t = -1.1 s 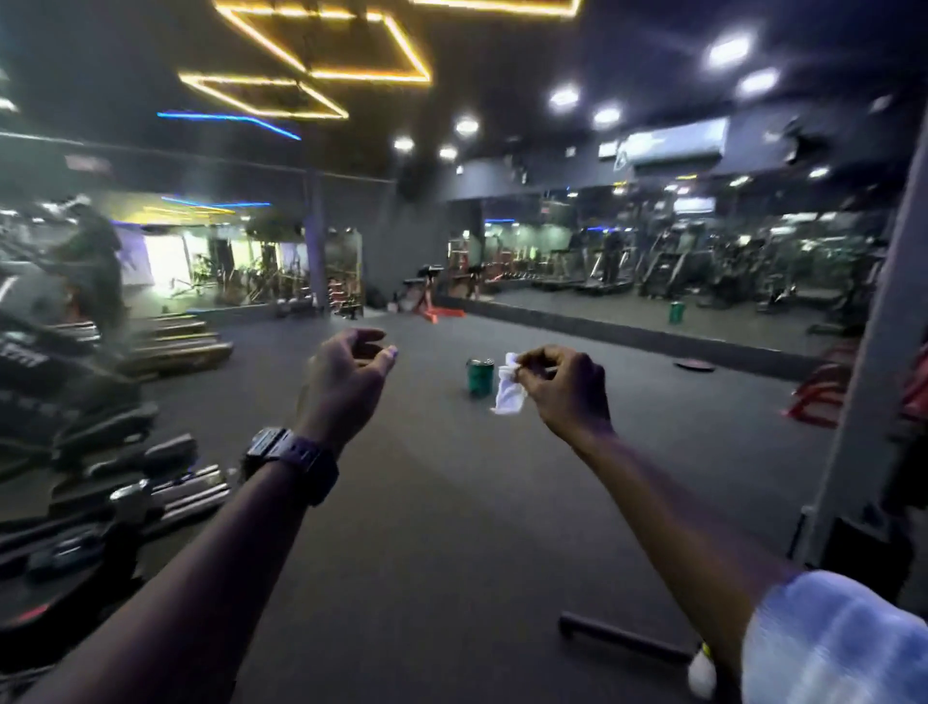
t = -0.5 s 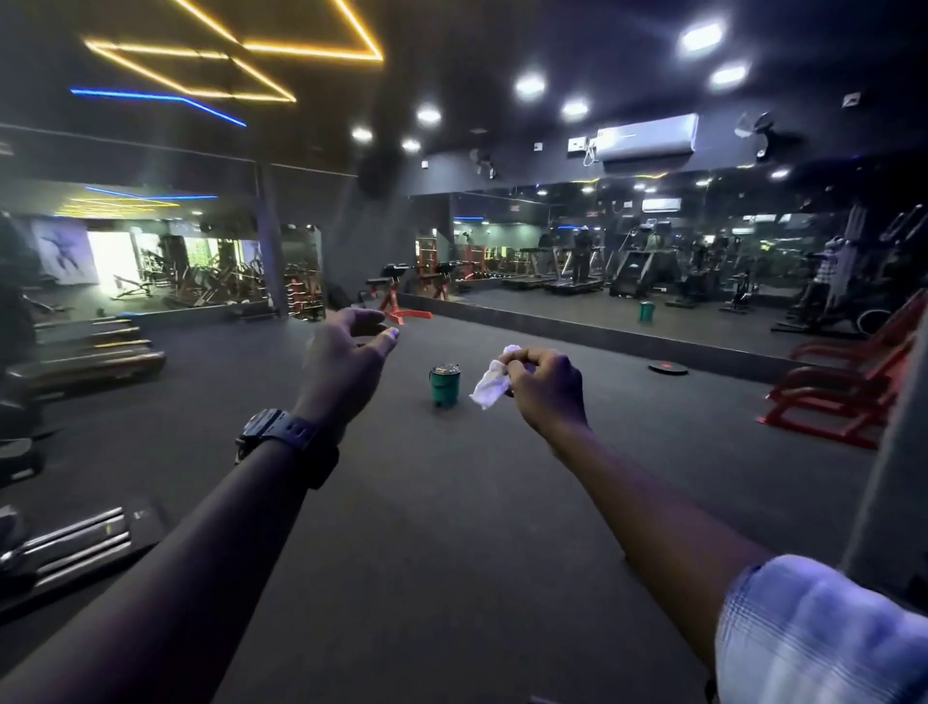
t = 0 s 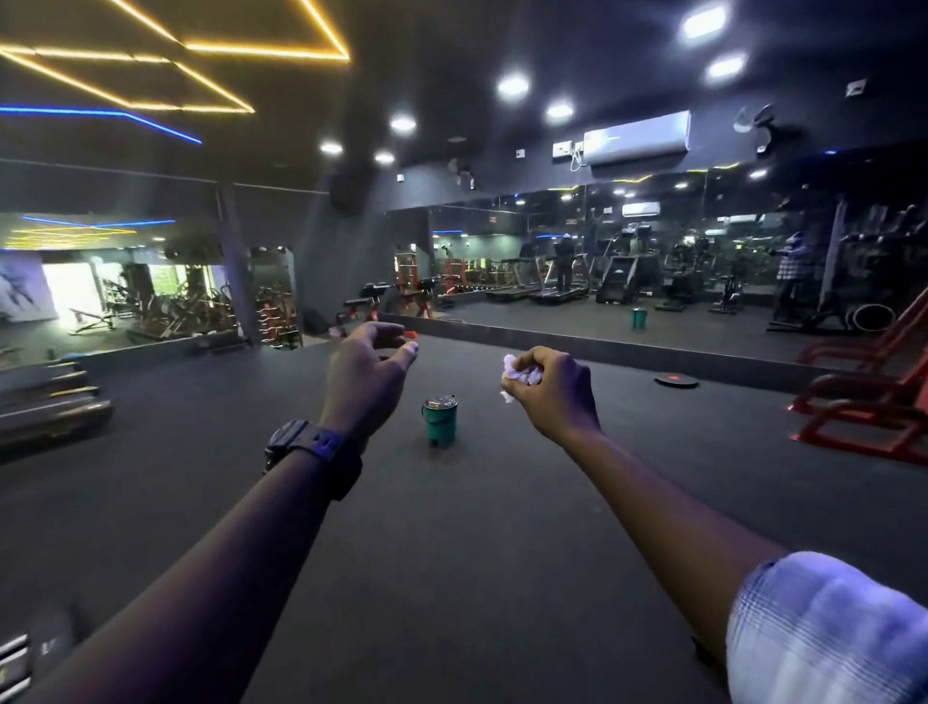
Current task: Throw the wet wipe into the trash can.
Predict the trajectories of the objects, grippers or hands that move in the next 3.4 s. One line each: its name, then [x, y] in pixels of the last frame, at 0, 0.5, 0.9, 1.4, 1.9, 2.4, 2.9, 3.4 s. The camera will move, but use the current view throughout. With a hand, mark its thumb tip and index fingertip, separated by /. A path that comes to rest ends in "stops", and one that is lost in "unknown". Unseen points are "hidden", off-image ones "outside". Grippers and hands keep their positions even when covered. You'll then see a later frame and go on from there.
white wet wipe: [518, 375] [432, 304] [421, 299] [413, 300] [404, 325] [418, 346] [428, 348] [432, 348]
left hand: [413, 342]/[403, 329] [369, 288]/[370, 287] [370, 277]/[372, 280] [377, 284]/[379, 286] [383, 307]/[384, 308] [394, 327]/[396, 331] [410, 330]/[411, 333] [416, 326]/[418, 329]
right hand: [504, 378]/[511, 374] [426, 303]/[431, 302] [417, 298]/[422, 297] [411, 299]/[414, 299] [401, 324]/[404, 325] [416, 345]/[419, 346] [426, 347]/[428, 348] [430, 347]/[432, 348]

